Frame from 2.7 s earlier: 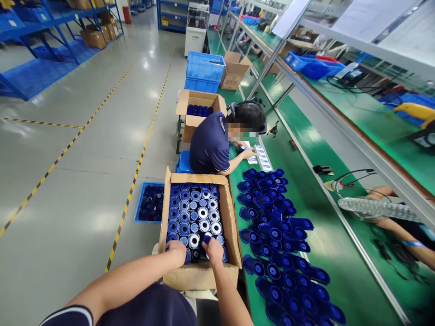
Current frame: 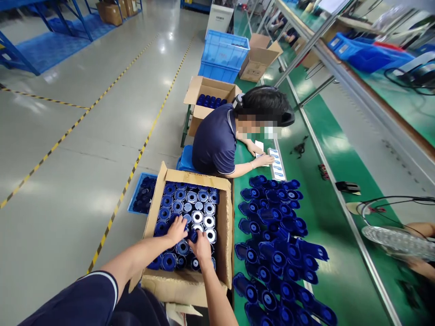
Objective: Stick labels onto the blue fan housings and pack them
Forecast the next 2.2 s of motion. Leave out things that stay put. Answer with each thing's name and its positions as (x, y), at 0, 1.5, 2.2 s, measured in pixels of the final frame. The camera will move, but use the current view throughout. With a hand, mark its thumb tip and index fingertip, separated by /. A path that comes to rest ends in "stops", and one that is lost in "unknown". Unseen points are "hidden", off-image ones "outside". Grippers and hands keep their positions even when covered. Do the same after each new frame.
blue fan housing: (194, 235) (198, 209) (197, 205)
left hand: (187, 231)/(187, 222) (198, 208)/(197, 204) (167, 210)/(176, 204)
right hand: (191, 241)/(196, 235) (197, 212)/(202, 208) (197, 206)/(201, 204)

